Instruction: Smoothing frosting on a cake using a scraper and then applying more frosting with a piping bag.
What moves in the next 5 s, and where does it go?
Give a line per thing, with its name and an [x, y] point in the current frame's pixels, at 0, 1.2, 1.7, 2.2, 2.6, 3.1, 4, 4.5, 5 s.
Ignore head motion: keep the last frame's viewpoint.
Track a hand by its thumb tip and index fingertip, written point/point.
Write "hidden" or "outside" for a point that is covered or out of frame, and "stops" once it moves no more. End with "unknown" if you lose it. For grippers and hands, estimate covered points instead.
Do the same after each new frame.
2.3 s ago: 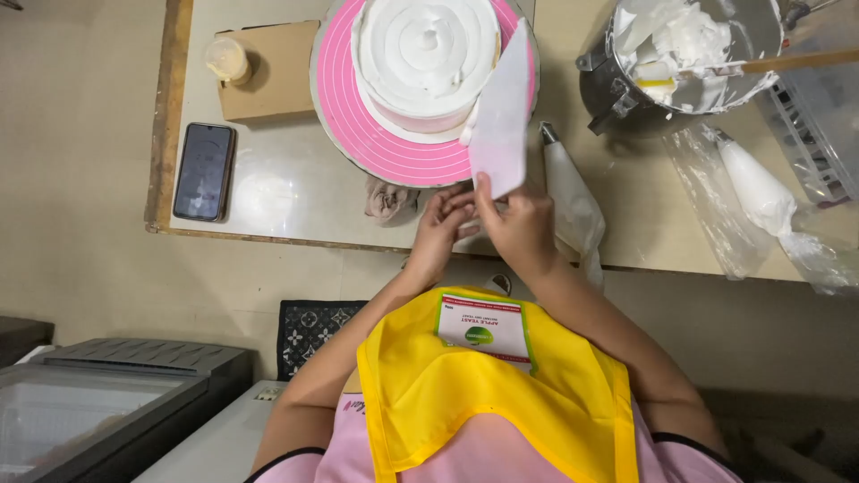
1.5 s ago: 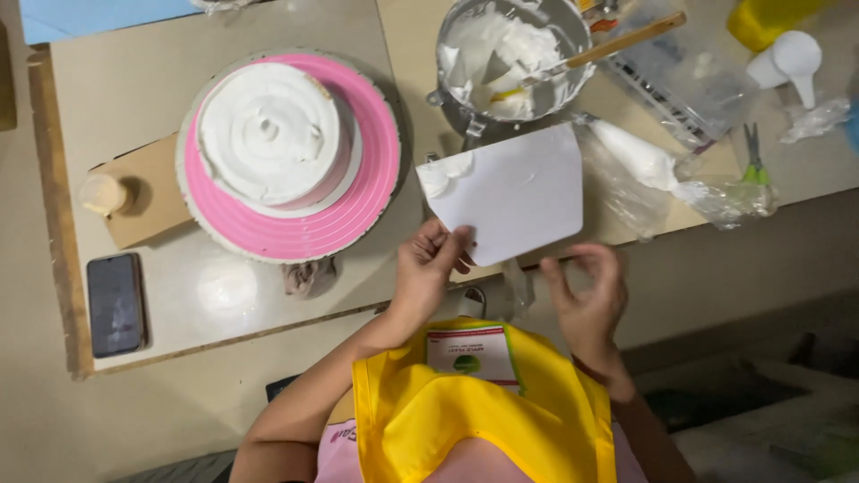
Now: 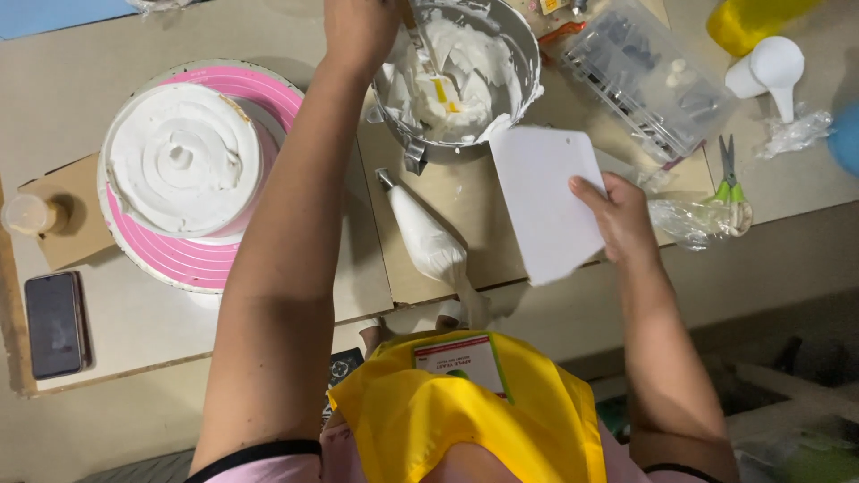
white plastic cake scraper: [550, 199] [550, 131] [571, 131] [636, 69] [613, 90] [597, 122] [323, 202] [329, 200] [321, 200]
wooden-handled spatula: [424, 51] [407, 37] stops
left hand: [434, 32]/outside [332, 264]/[335, 244] [330, 293]/[334, 272] [322, 310]/[330, 293] [312, 315]/[317, 298] [312, 311]/[314, 292] [182, 293]/[203, 277] [179, 289]/[195, 269] [131, 296]/[136, 278]
right hand: [568, 180]/[575, 187] [570, 173]/[579, 158] [569, 173]/[572, 152] [652, 101]/[662, 78] [643, 112]/[657, 108] [642, 143]/[647, 109] [318, 176]/[327, 154] [323, 176]/[335, 156] [312, 173]/[326, 153]

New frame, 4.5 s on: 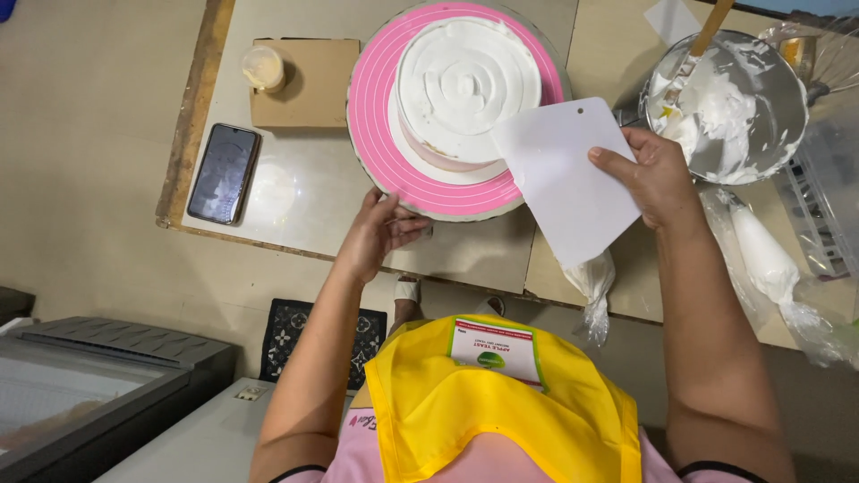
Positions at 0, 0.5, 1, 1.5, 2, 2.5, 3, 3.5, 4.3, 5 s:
white plastic cake scraper: [570, 174] [565, 171] [557, 165] [557, 162] [560, 157] [562, 150] [561, 142] [553, 141] [553, 130] [545, 127]
left hand: [395, 193]/[389, 181] [355, 180]/[341, 166] [383, 196]/[366, 170] [376, 191]/[362, 172] [349, 178]/[324, 159] [387, 193]/[366, 165] [390, 203]/[379, 179] [378, 195]/[369, 169] [359, 181]/[339, 156] [343, 172]/[343, 154]
right hand: [587, 152]/[599, 138] [581, 144]/[594, 133] [572, 139]/[584, 126] [571, 138]/[581, 125] [581, 131]/[586, 120] [582, 123]/[585, 109] [581, 114]/[587, 105] [573, 111]/[578, 102] [567, 101]/[571, 96] [562, 97]/[563, 89]

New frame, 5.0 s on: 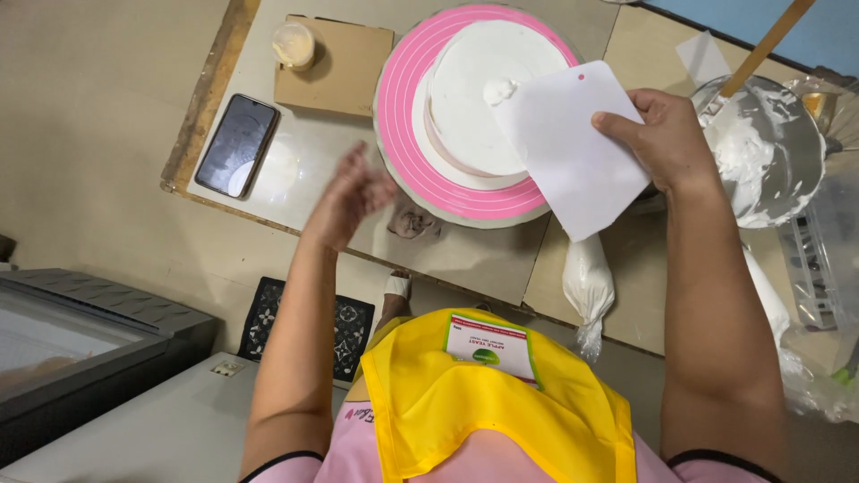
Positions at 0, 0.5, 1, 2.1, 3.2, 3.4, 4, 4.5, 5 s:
white plastic cake scraper: [574, 145] [573, 139] [575, 134] [578, 128] [582, 124] [582, 125] [576, 124] [587, 118] [598, 111]
left hand: [366, 161]/[365, 143] [382, 175]/[377, 150] [394, 188]/[388, 154] [398, 181]/[400, 161] [395, 184]/[400, 175] [360, 159]/[347, 142] [392, 179]/[389, 158] [397, 182]/[399, 166] [403, 184]/[408, 172]
right hand: [596, 118]/[598, 110] [593, 113]/[596, 109] [599, 108]/[601, 97] [601, 102]/[604, 95] [606, 97]/[609, 90] [606, 98]/[605, 88] [601, 98]/[603, 90] [611, 90]/[615, 82] [622, 84]/[626, 72]

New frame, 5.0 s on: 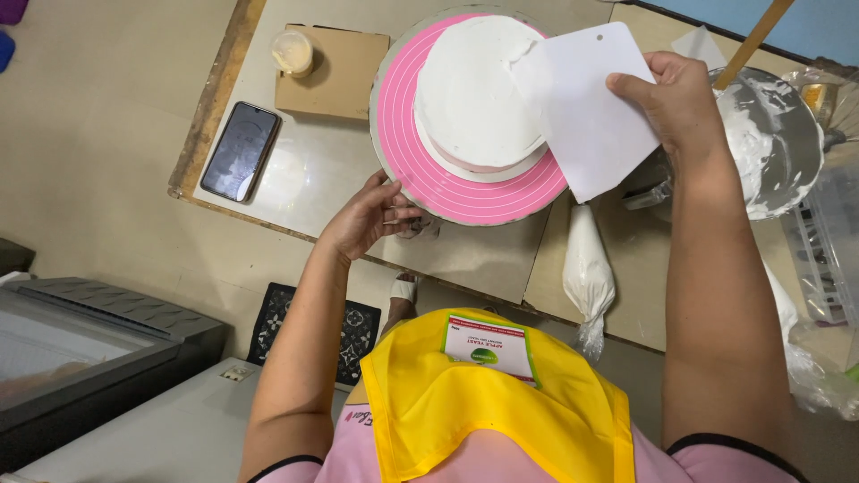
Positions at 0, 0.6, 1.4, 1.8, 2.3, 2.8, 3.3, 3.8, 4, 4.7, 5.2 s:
white plastic cake scraper: [588, 107] [772, 153] [757, 209] [757, 274] [855, 275] [788, 298] [811, 332] [704, 222] [638, 148] [591, 135] [583, 142]
left hand: [398, 184]/[404, 173] [402, 185]/[401, 165] [677, 211]/[648, 147] [678, 192]/[647, 132] [680, 194]/[645, 133] [687, 199]/[645, 138] [668, 199]/[644, 137] [468, 234]/[469, 230] [400, 200]/[382, 196] [408, 190]/[388, 180] [434, 202]/[424, 203]
right hand: [610, 80]/[614, 68] [832, 131]/[823, 135] [789, 216]/[786, 220] [792, 271]/[787, 276] [855, 307]/outside [739, 322]/[732, 297] [821, 374]/[834, 384] [693, 264]/[692, 259] [633, 190]/[619, 208] [589, 169]/[580, 199] [568, 188]/[564, 216]

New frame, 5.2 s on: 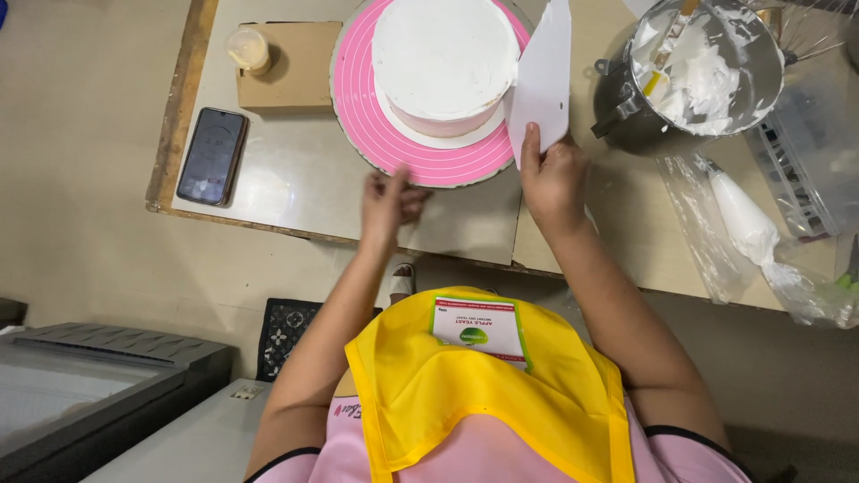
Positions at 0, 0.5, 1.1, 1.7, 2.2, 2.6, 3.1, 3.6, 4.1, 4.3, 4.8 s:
white plastic cake scraper: [541, 83] [536, 86] [533, 89] [527, 96] [526, 102] [525, 99] [514, 111] [608, 174] [812, 159] [793, 127] [761, 212]
left hand: [408, 167]/[400, 173] [425, 176]/[420, 183] [388, 161]/[381, 170] [402, 174]/[405, 179] [419, 177]/[424, 188] [399, 169]/[409, 179] [451, 194]/[443, 191] [547, 205]/[550, 208] [640, 261]/[643, 248] [571, 227]/[570, 220] [490, 172]/[507, 179]
right hand: [534, 130]/[536, 161] [529, 135]/[531, 158] [524, 142]/[528, 162] [519, 148]/[524, 169] [515, 147]/[526, 158] [513, 151]/[524, 159] [502, 160]/[515, 170] [638, 214]/[611, 220] [815, 184]/[851, 182] [823, 128]/[827, 129] [785, 208]/[783, 203]

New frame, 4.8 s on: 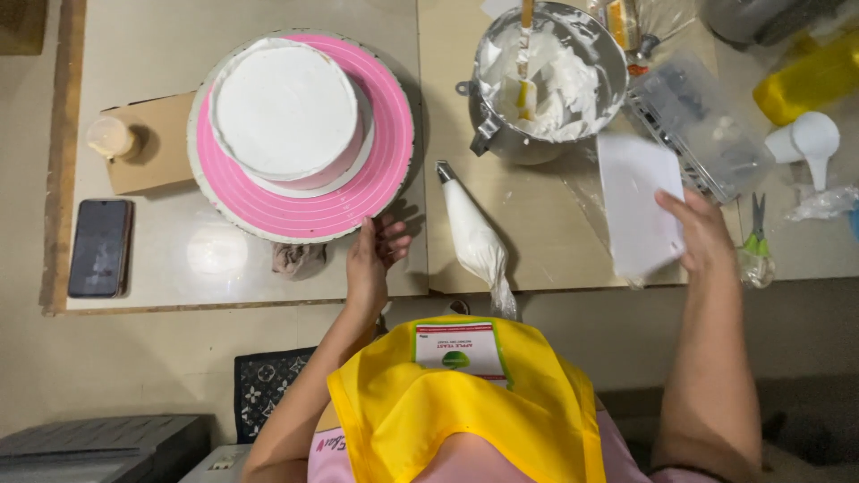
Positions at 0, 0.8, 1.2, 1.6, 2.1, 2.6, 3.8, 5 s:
white plastic cake scraper: [642, 201] [313, 157] [278, 151] [307, 129] [350, 100] [637, 115] [434, 192] [364, 116]
pink turntable with frosted cake: [302, 137] [290, 140] [282, 139] [284, 137] [288, 135] [301, 134] stops
left hand: [363, 220]/[390, 219] [268, 232]/[274, 239] [261, 231]/[260, 250] [257, 229]/[258, 250] [259, 229]/[259, 248] [259, 227]/[260, 243] [245, 225]/[255, 235] [262, 230]/[259, 242]
right hand: [657, 195]/[661, 188] [320, 122]/[333, 114] [275, 114]/[289, 108] [299, 92]/[315, 85] [353, 60]/[371, 54] [663, 111]/[678, 108] [455, 167]/[469, 155] [371, 78]/[388, 76]

